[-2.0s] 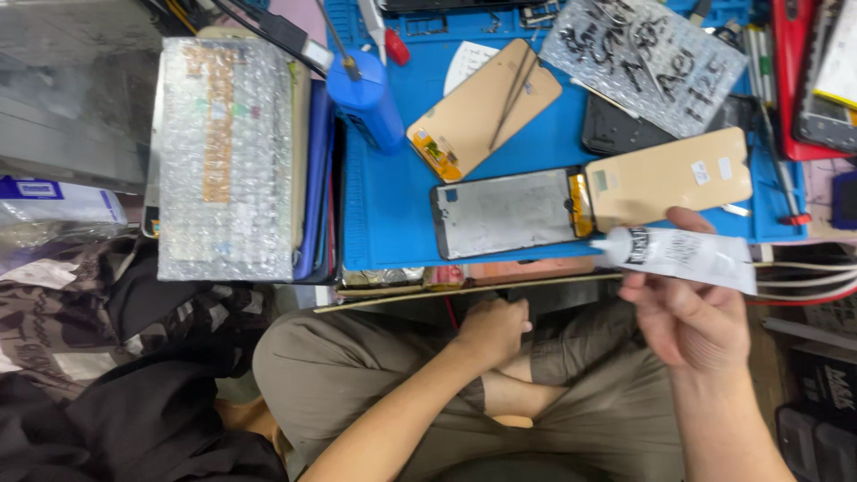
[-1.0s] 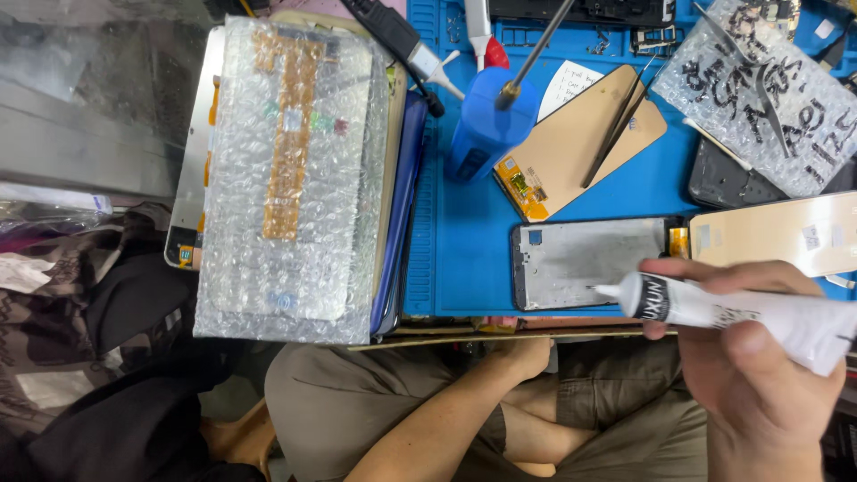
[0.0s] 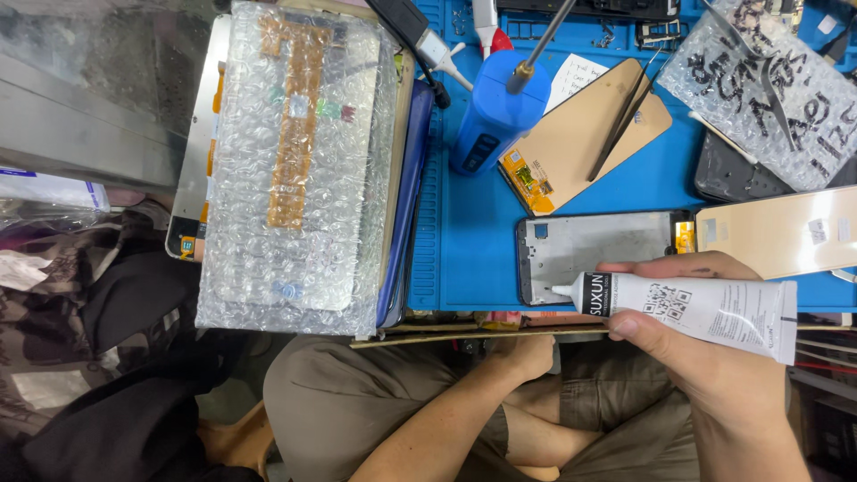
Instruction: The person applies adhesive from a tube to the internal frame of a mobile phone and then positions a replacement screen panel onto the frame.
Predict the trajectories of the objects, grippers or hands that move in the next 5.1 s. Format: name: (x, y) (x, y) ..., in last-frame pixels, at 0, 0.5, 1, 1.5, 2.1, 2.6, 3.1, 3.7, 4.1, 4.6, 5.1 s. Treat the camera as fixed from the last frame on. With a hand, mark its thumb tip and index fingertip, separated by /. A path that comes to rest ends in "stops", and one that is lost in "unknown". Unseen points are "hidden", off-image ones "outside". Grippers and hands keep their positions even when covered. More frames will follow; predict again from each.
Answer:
white and black adhesive tube: (683, 305) (708, 330) (710, 381) (714, 385) (682, 309) (653, 295) (647, 293) (643, 292) (642, 298) (647, 304) (653, 309)
left hand: (544, 345)/(547, 327) (583, 356)/(569, 341) (504, 302)/(491, 291) (487, 299)/(484, 289) (555, 358)/(565, 355) (549, 343)/(551, 320) (557, 329)/(555, 304) (551, 333)/(552, 319) (551, 331)/(552, 310) stops
right hand: (622, 316)/(642, 275) (668, 351)/(672, 307) (667, 396)/(680, 361) (678, 399)/(684, 357) (644, 320)/(658, 269) (617, 300)/(626, 272) (607, 297)/(618, 266) (603, 294)/(616, 265) (600, 298)/(614, 271) (604, 303)/(618, 276) (608, 308)/(622, 286)

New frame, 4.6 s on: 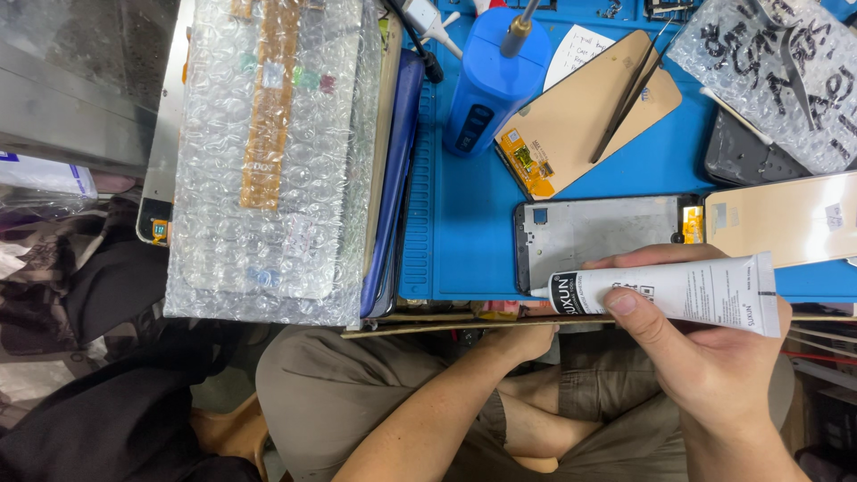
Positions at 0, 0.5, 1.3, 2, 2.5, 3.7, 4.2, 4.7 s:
white and black adhesive tube: (659, 291) (665, 295) (676, 297) (806, 291) (785, 290) (831, 286) (791, 242) (776, 231)
right hand: (613, 289)/(628, 261) (617, 294)/(632, 272) (634, 295)/(650, 276) (755, 280)/(773, 262) (728, 281)/(747, 258) (774, 274)/(789, 258) (734, 227)/(763, 219) (722, 216)/(752, 202)

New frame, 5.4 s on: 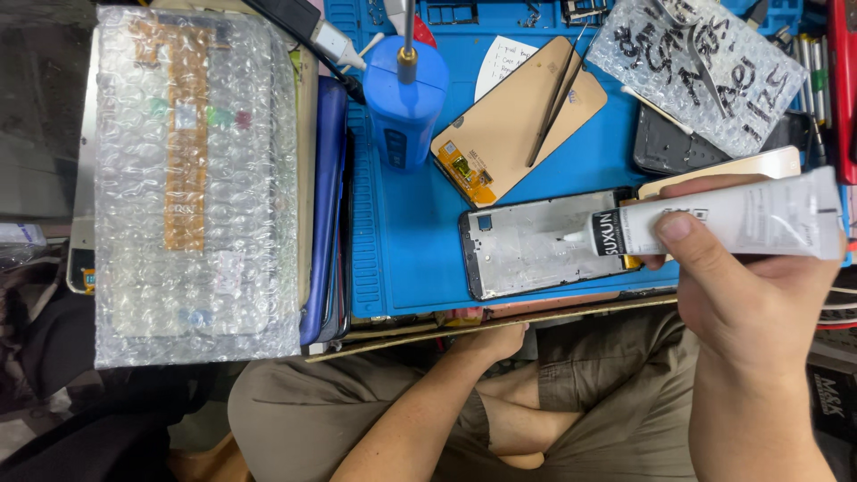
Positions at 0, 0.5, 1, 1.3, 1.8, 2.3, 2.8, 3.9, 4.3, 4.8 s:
white and black adhesive tube: (712, 224) (586, 198) (577, 198) (577, 199) (621, 234) (588, 253) (585, 259) (801, 244) (799, 232) (833, 274)
left hand: (525, 321)/(521, 305) (523, 312)/(520, 300) (522, 314)/(514, 283) (523, 312)/(502, 286) (523, 312)/(511, 287) (519, 315)/(517, 287) (521, 316)/(517, 293) (526, 319)/(519, 306) (524, 322)/(522, 301) (544, 345)/(530, 332)
right hand: (672, 217)/(706, 176) (552, 203)/(568, 173) (541, 202)/(559, 174) (541, 200)/(560, 175) (588, 239)/(595, 214) (560, 263)/(567, 230) (553, 270)/(559, 239) (767, 234)/(783, 221) (769, 226)/(780, 210) outside/(841, 260)

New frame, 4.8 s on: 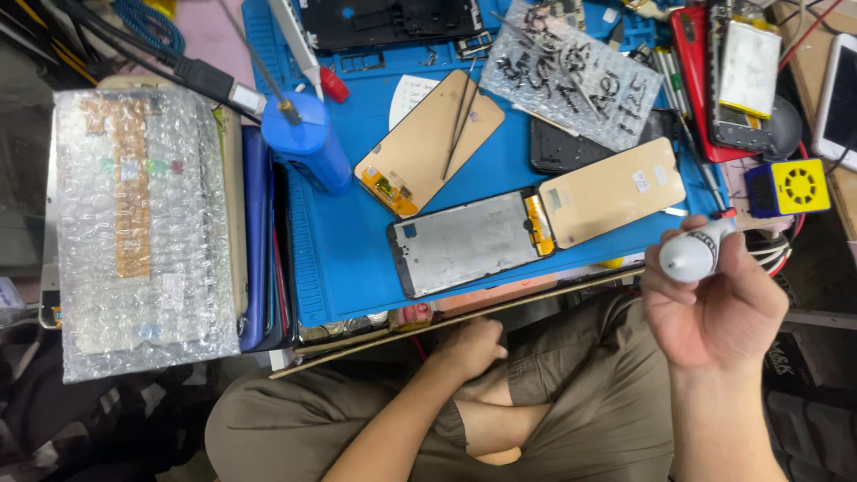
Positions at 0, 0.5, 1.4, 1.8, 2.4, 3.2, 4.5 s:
white and black adhesive tube: (696, 250) (680, 316) (632, 342) (631, 342) (627, 343) (632, 345) (626, 198)
replacement screen panel, black with gold back: (612, 193) (612, 193) (612, 193) (612, 193) (612, 193) (672, 178) (448, 244)
left hand: (507, 353)/(495, 343) (523, 201)/(527, 184) (538, 320)/(560, 275) (529, 314)/(549, 269) (628, 261)/(592, 256) (646, 241)/(705, 120) (484, 299)/(421, 182)
right hand: (751, 238)/(698, 238) (721, 287)/(683, 291) (670, 312)/(629, 322) (668, 314)/(630, 321) (661, 313)/(623, 325) (667, 316)/(630, 326) (602, 203)/(611, 177)

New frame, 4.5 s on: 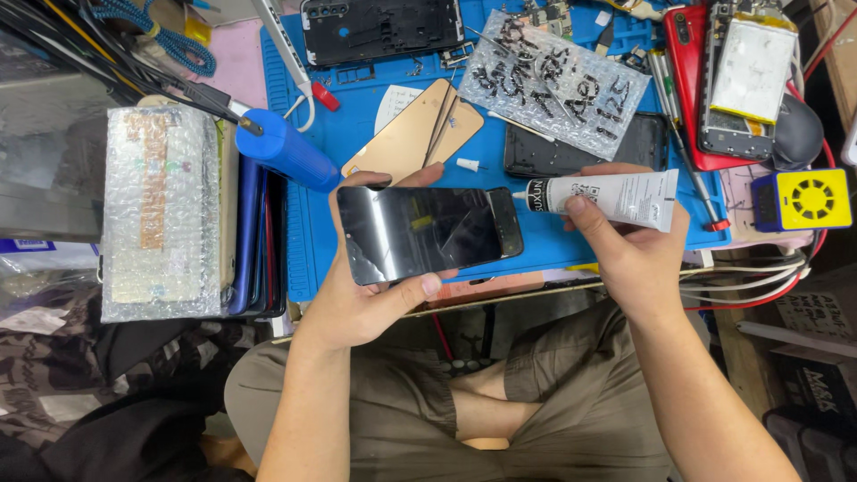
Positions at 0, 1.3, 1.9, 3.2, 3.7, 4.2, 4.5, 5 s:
white and black adhesive tube: (600, 197) (594, 191) (613, 189) (602, 205) (644, 214) (632, 240) (626, 241) (624, 244)
replacement screen panel, black with gold back: (418, 232) (422, 233) (422, 230) (422, 227) (425, 227) (411, 243) (405, 245) (403, 246)
black phone frame with silver inner plate: (442, 233) (427, 233) (424, 231) (424, 228) (433, 232) (438, 250) (427, 255) (426, 255)
left hand: (437, 278)/(384, 178) (446, 280)/(394, 189) (446, 279)/(395, 186) (443, 274)/(391, 183) (441, 277)/(386, 179) (418, 286)/(345, 187) (370, 273)/(343, 195) (355, 245)/(344, 201)
right hand: (575, 201)/(588, 176) (561, 193)/(580, 172) (583, 202)/(597, 179) (570, 219)/(580, 206) (665, 198)/(625, 195) (647, 243)/(616, 222) (640, 243)/(610, 220) (637, 246)/(607, 225)

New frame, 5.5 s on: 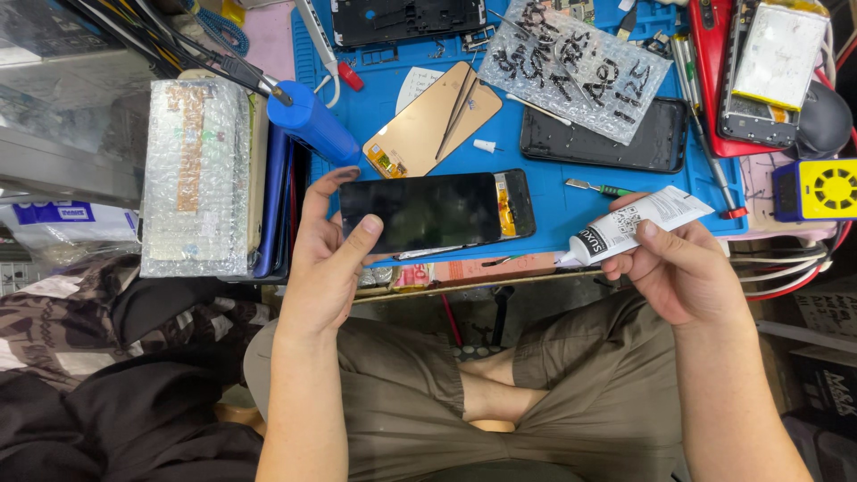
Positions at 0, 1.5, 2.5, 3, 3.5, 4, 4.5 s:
white and black adhesive tube: (637, 224) (658, 201) (624, 181) (587, 215) stops
small white tube cap: (483, 145) (483, 145) (483, 145) (483, 145) (577, 151) (701, 160) (732, 224)
left hand: (377, 220)/(355, 170) (351, 200)/(365, 174) (360, 198)/(374, 171) stops
right hand: (652, 226)/(621, 206) (703, 190)/(646, 202) (631, 209)/(638, 208) (556, 180)/(549, 138) (495, 155)/(489, 140) (720, 160)/(717, 155) (729, 233)/(735, 215)

